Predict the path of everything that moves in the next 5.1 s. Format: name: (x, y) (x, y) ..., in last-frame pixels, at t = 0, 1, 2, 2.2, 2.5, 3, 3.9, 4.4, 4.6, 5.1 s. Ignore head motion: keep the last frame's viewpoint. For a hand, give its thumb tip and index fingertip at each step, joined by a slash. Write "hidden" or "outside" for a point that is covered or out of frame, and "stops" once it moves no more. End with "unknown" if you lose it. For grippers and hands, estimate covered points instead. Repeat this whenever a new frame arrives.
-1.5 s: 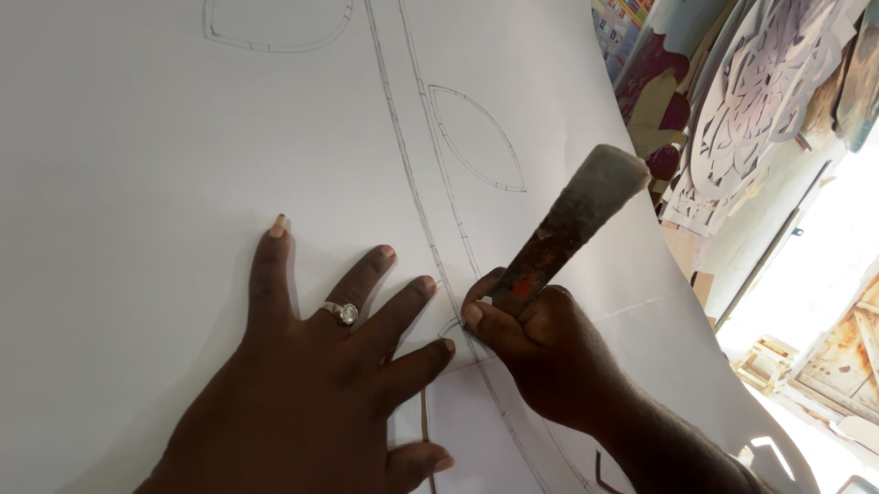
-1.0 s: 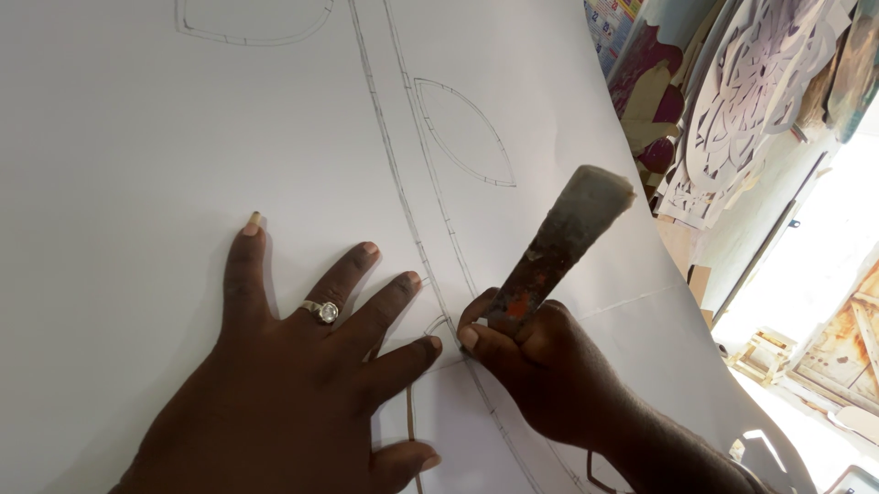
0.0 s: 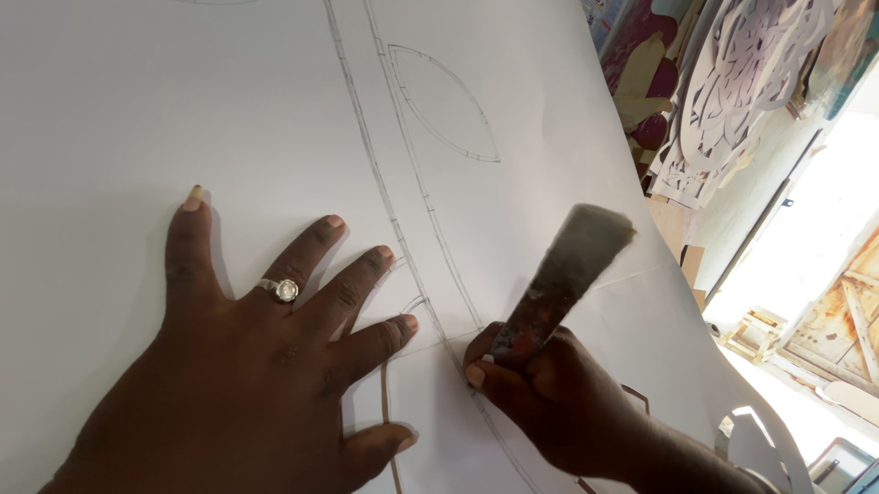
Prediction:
flat metal cutting blade with red paint spot: (555, 290) (586, 259) (554, 210) (548, 208) (550, 211) (553, 211) (532, 223) (511, 249) (550, 171) (539, 189)
left hand: (399, 446)/(413, 309) (415, 455)/(414, 310) (416, 459)/(405, 311) (415, 462)/(403, 311) (416, 460)/(401, 309) (415, 462)/(403, 313) (407, 463)/(394, 307) (411, 456)/(389, 315) (408, 458)/(388, 314) (409, 475)/(394, 322)
right hand: (475, 373)/(477, 384) (476, 303)/(470, 314) (455, 273)/(451, 274) (452, 281)/(449, 282) (451, 289)/(448, 286) (453, 287)/(450, 281) (435, 297)/(435, 290) (441, 305)/(442, 295) (448, 285)/(449, 279) (445, 270)/(435, 264)

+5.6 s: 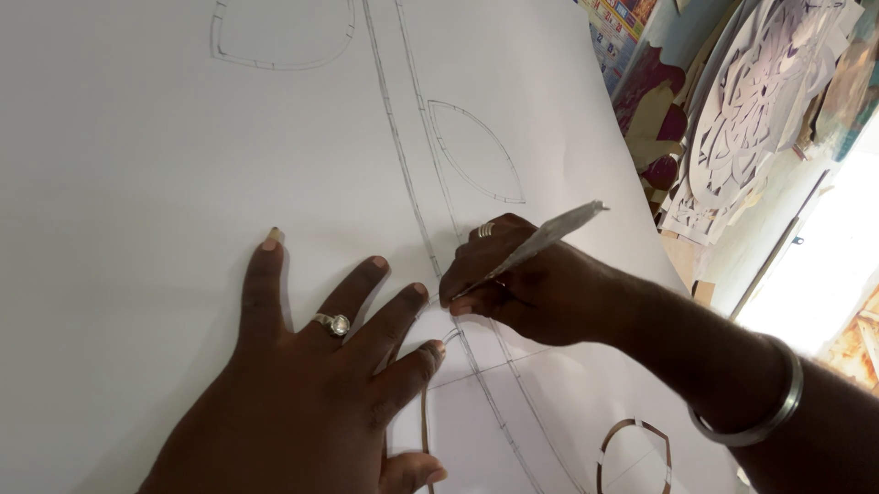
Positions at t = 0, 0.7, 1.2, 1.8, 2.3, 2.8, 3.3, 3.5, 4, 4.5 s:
flat metal cutting blade with red paint spot: (529, 248) (606, 254) (584, 271) (542, 233) (544, 249) (569, 262) (567, 257) (546, 237) (542, 244) (544, 258)
left hand: (442, 475)/(424, 342) (440, 485)/(427, 347) outside/(434, 353) (429, 493)/(420, 347) outside/(420, 348) outside/(423, 347) (433, 491)/(421, 345) outside/(429, 349) (434, 481)/(420, 346) (431, 478)/(421, 346)
right hand: (453, 308)/(447, 302) (493, 317)/(487, 324) (483, 311)/(477, 328) (460, 295)/(469, 328) (459, 315)/(463, 339) (472, 306)/(468, 331) (470, 303)/(469, 332) (464, 299)/(468, 325) (461, 311)/(469, 335) (464, 330)/(471, 351)

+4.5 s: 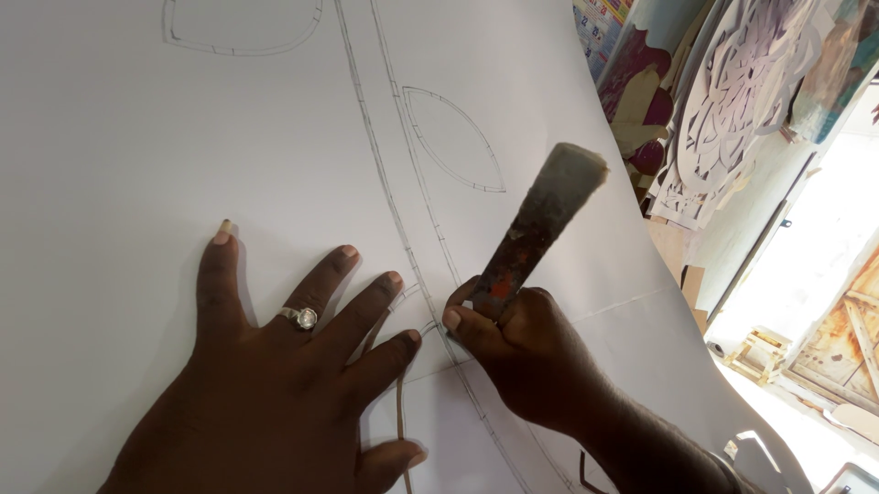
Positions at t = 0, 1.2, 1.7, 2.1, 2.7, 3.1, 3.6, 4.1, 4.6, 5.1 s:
flat metal cutting blade with red paint spot: (529, 240) (531, 272) (532, 284) (540, 306) (527, 316) (548, 262) (527, 240) (516, 291) (556, 337) (547, 268)
left hand: (413, 452)/(405, 326) (403, 440)/(388, 327) (401, 443)/(386, 330) (398, 443)/(384, 327) (399, 447)/(402, 317) stops
right hand: (450, 311)/(457, 332) (462, 349)/(468, 368) (462, 364)/(470, 380) (473, 386)/(485, 404) (478, 399)/(490, 418) (460, 316)/(460, 339) (448, 299)/(451, 324) (462, 363)/(477, 383) (487, 407)/(488, 410) (456, 323)/(460, 353)

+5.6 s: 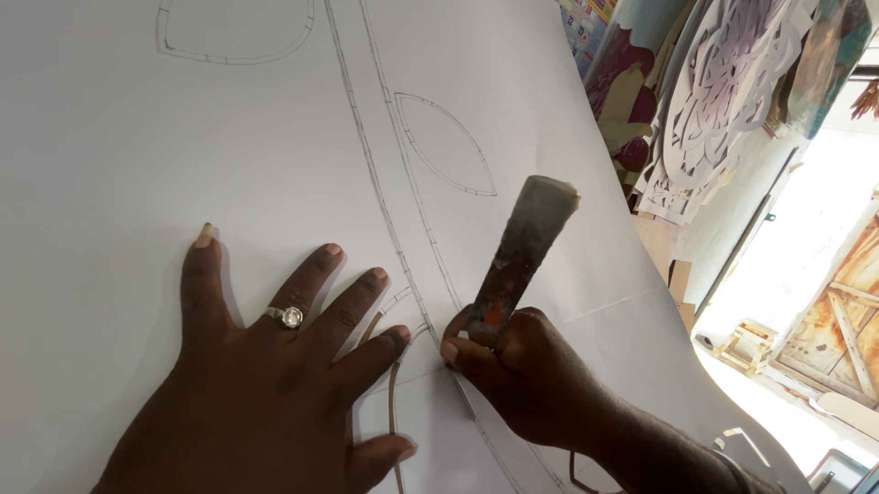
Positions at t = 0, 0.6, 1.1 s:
flat metal cutting blade with red paint spot: (511, 270) (527, 326) (544, 283)
right hand: (454, 342)/(459, 358) (474, 400)/(479, 411) (462, 349)/(470, 374)

